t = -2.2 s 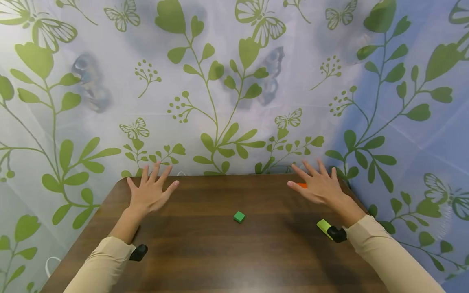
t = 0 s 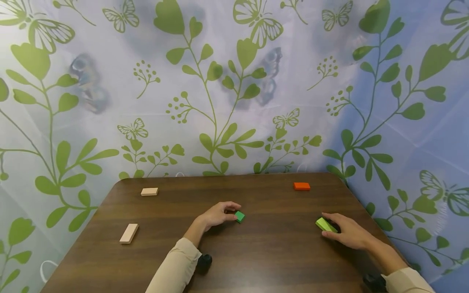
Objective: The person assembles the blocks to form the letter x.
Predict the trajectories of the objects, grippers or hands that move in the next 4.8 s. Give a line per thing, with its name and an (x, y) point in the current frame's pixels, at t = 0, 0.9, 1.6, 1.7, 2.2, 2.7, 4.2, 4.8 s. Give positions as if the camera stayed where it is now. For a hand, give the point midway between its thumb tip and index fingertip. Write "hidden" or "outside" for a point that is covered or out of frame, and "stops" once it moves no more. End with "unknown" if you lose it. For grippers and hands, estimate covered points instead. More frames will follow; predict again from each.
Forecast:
lime green block: (326, 227) (326, 226) (312, 220) (309, 219) (294, 218) (282, 219) (254, 222) (251, 222)
right hand: (325, 225) (328, 229) (314, 223) (311, 223) (296, 221) (283, 222) (257, 226) (253, 227)

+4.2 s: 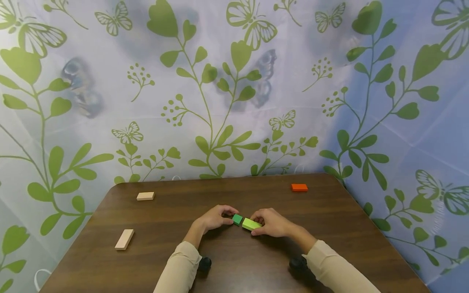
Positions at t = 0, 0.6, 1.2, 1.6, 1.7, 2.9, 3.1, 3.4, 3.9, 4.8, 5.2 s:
left hand: (239, 220) (239, 219) (240, 220) (240, 220) (239, 220) (236, 216) (237, 216) (237, 216) (224, 217) (213, 214) (204, 216)
right hand: (254, 229) (250, 230) (250, 230) (249, 230) (249, 229) (243, 220) stops

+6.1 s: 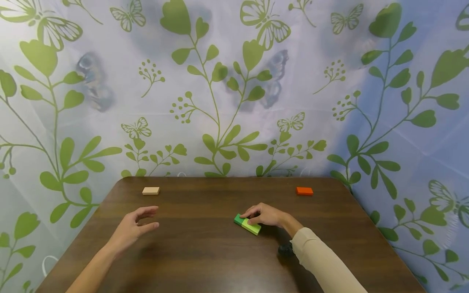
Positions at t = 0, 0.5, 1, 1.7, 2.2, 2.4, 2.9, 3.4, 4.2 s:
plain wooden block: (129, 232) (129, 232) (129, 230) (131, 231) (138, 227) (144, 228) (163, 227) (182, 228) (200, 227)
left hand: (161, 216) (139, 224) (132, 228) (135, 233) (143, 229) (149, 230) (168, 230) (188, 231) (205, 230)

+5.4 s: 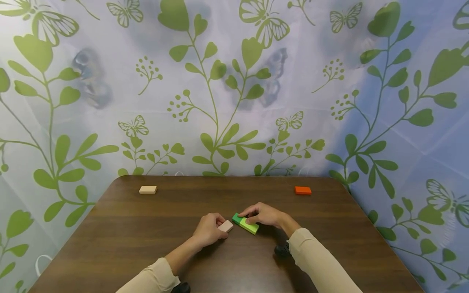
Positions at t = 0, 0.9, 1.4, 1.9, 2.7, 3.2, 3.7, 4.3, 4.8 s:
left hand: (230, 232) (237, 230) (237, 230) (239, 229) (240, 219) stops
right hand: (245, 220) (245, 220) (244, 220) (244, 218) (254, 209) (273, 196) (286, 188) (300, 185) (305, 190)

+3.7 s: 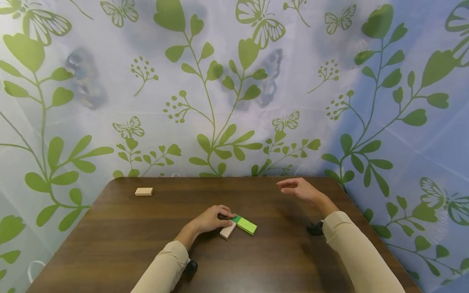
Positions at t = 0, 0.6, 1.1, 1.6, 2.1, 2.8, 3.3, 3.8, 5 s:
orange block: (299, 190) (299, 190) (299, 190) (299, 190) (301, 192) (294, 190) (287, 188) (278, 192) (252, 205)
right hand: (283, 188) (297, 184) (302, 190) (301, 192) (303, 194) (295, 191) (289, 191) (280, 194) (254, 208)

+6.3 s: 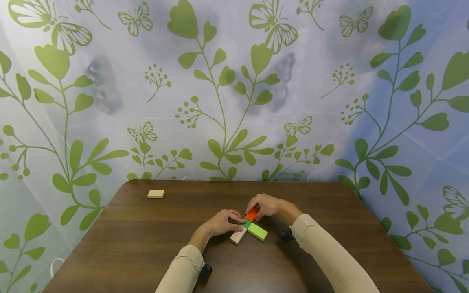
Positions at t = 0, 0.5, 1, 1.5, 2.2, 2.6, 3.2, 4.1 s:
left hand: (247, 227) (247, 227) (247, 228) (247, 228) (247, 227) (247, 227) (247, 227) (241, 218)

